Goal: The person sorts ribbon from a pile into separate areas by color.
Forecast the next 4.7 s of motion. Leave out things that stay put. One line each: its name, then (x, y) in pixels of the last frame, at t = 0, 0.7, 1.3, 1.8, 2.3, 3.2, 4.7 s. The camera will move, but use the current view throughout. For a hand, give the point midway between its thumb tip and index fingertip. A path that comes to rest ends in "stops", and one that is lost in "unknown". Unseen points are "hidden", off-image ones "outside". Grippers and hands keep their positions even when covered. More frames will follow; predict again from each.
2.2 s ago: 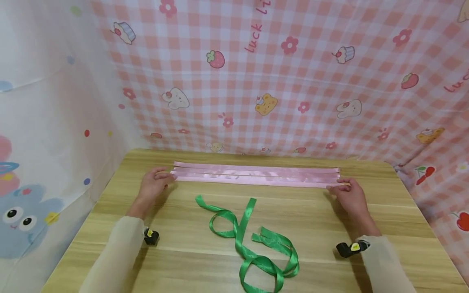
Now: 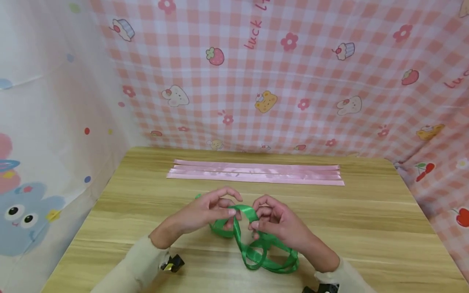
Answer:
green satin ribbon: (249, 213) (254, 199) (260, 192) (255, 190) (253, 190) (251, 203) (251, 203)
left hand: (237, 205) (208, 193) (177, 182) (166, 179) (168, 178) (168, 190) (188, 189)
right hand: (250, 216) (294, 189) (328, 186) (341, 186) (336, 189) (331, 197) (315, 199)

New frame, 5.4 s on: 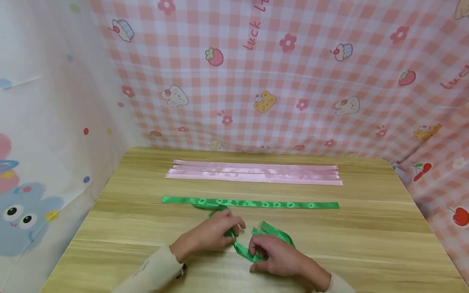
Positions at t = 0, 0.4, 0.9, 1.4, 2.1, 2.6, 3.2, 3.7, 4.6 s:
green satin ribbon: (245, 252) (245, 254) (246, 255) (249, 238) (250, 206) (250, 201) stops
left hand: (239, 230) (232, 240) (235, 246) (235, 233) (223, 200) (205, 193) (183, 190) (167, 188) (161, 190)
right hand: (250, 256) (252, 256) (257, 250) (263, 234) (278, 201) (294, 194) (315, 193) (336, 197) (346, 199)

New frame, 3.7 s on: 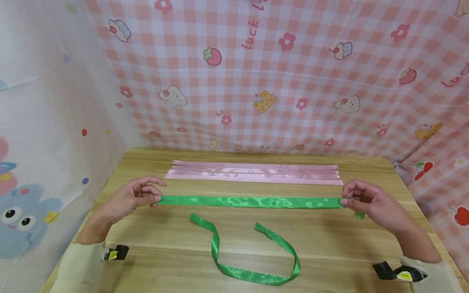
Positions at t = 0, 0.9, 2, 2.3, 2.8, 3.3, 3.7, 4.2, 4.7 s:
green satin ribbon: (253, 202) (253, 202) (251, 210) stops
left hand: (166, 189) (160, 191) (163, 198) (163, 198) (163, 198) (161, 193) (183, 200) (222, 232) (235, 253)
right hand: (336, 197) (346, 200) (339, 205) (338, 206) (339, 205) (340, 202) (321, 202) (274, 244) (258, 269)

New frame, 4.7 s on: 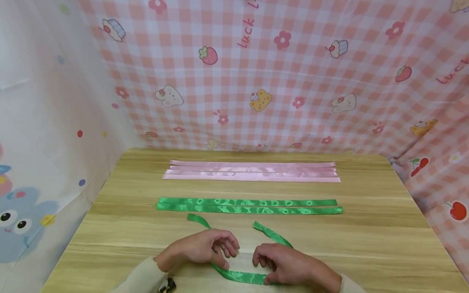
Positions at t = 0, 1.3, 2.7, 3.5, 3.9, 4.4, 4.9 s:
green satin ribbon: (252, 278) (250, 257) (246, 212) (246, 204) (247, 208) (249, 207) (252, 211)
left hand: (233, 252) (242, 249) (200, 206) (169, 195) (161, 198) (153, 193) (158, 202)
right hand: (257, 268) (257, 246) (292, 201) (322, 201) (328, 204) (344, 201) (344, 207)

